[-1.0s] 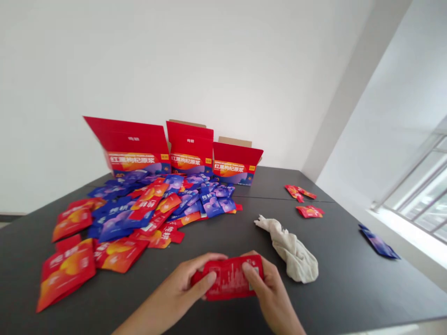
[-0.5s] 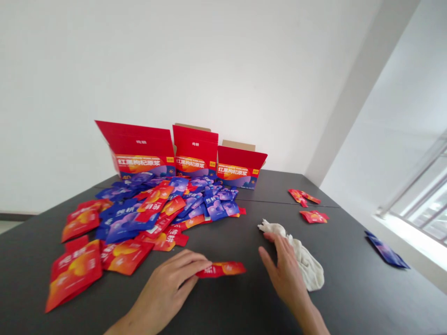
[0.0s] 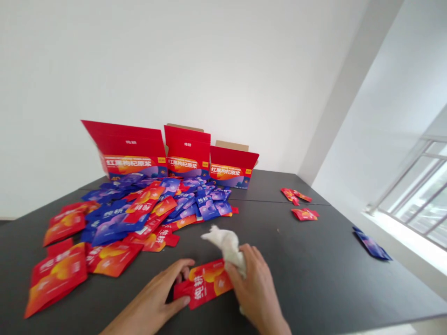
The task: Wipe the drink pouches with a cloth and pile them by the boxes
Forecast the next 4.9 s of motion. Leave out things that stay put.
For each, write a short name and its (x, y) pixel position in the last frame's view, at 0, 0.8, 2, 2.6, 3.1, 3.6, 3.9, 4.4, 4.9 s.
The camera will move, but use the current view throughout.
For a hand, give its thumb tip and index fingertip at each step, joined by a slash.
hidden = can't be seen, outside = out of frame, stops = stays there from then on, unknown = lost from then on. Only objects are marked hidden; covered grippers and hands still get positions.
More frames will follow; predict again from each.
red drink pouch: (204, 283) (206, 279) (206, 278) (206, 274) (205, 276) (200, 281) (200, 281) (203, 276) (209, 274)
white cloth: (230, 249) (206, 279) (232, 257) (229, 250) (205, 273) (216, 263) (216, 262) (223, 253) (204, 277)
left hand: (188, 295)/(194, 267) (185, 296)/(192, 274) (191, 297)/(193, 283) (191, 297)/(191, 283) (191, 299)/(191, 281) (192, 298)/(192, 280) (192, 299)/(193, 279) (192, 299)/(191, 282) (192, 301)/(191, 278)
right hand: (234, 267)/(235, 264) (213, 285)/(211, 266) (221, 274)/(220, 263) (219, 268)/(220, 259) (210, 279)/(209, 267) (214, 278)/(214, 264) (214, 276)/(214, 264) (218, 272)/(218, 261) (211, 281)/(209, 265)

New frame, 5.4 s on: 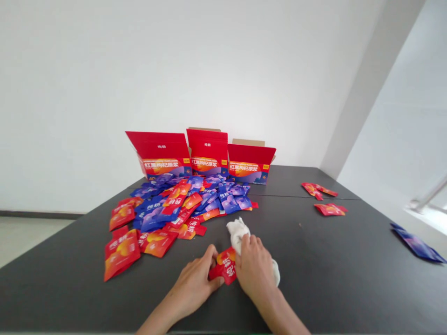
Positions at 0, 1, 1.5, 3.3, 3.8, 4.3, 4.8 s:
red drink pouch: (229, 265) (229, 266) (227, 263) (171, 199) stops
white cloth: (246, 245) (245, 249) (242, 250) (316, 245) stops
red drink pouch: (330, 209) (330, 209) (330, 209) (330, 209) (333, 205) (333, 204) (226, 266)

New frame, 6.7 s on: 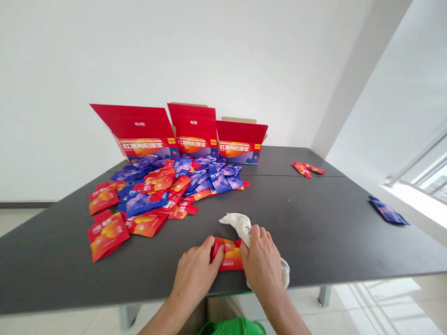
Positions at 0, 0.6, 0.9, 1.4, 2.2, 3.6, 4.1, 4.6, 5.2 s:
white cloth: (251, 240) (250, 240) (239, 242) (227, 248) (240, 229) (270, 235) (269, 238) (236, 238) (239, 238)
red drink pouch: (232, 254) (228, 256) (229, 254) (233, 252) (225, 252) (232, 253) (214, 246) (224, 258) (223, 254)
left hand: (218, 248)/(214, 251) (216, 248)/(213, 254) (215, 251)/(213, 261) (215, 252)/(214, 256) (215, 253)/(216, 258) (232, 278)/(234, 245) (210, 243)/(208, 250) (216, 250)/(213, 258) (216, 251)/(215, 258)
right hand: (242, 251)/(242, 244) (247, 250)/(245, 246) (237, 250)/(235, 246) (235, 248)/(232, 241) (233, 236)/(235, 233) (268, 228)/(270, 236) (265, 231)/(269, 240) (229, 245)/(229, 236) (234, 244)/(234, 237)

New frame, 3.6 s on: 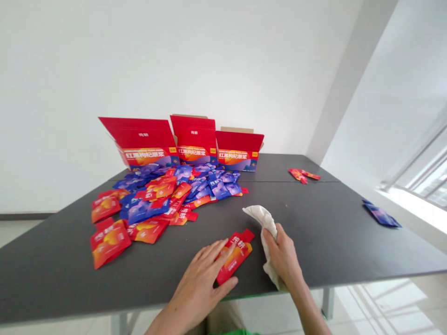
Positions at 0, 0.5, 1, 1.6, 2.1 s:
white cloth: (270, 238) (268, 241) (237, 242) (239, 242) (227, 250)
red drink pouch: (233, 255) (215, 248) (224, 260) (224, 256) (219, 255)
left hand: (234, 281)/(235, 248) (212, 247)/(210, 255) (217, 254)/(214, 263) (217, 255)/(216, 263) (221, 274)/(221, 258)
right hand: (267, 232)/(270, 240) (264, 234)/(268, 243) (230, 249)/(230, 240) (235, 248)/(235, 242) (230, 258)/(226, 248)

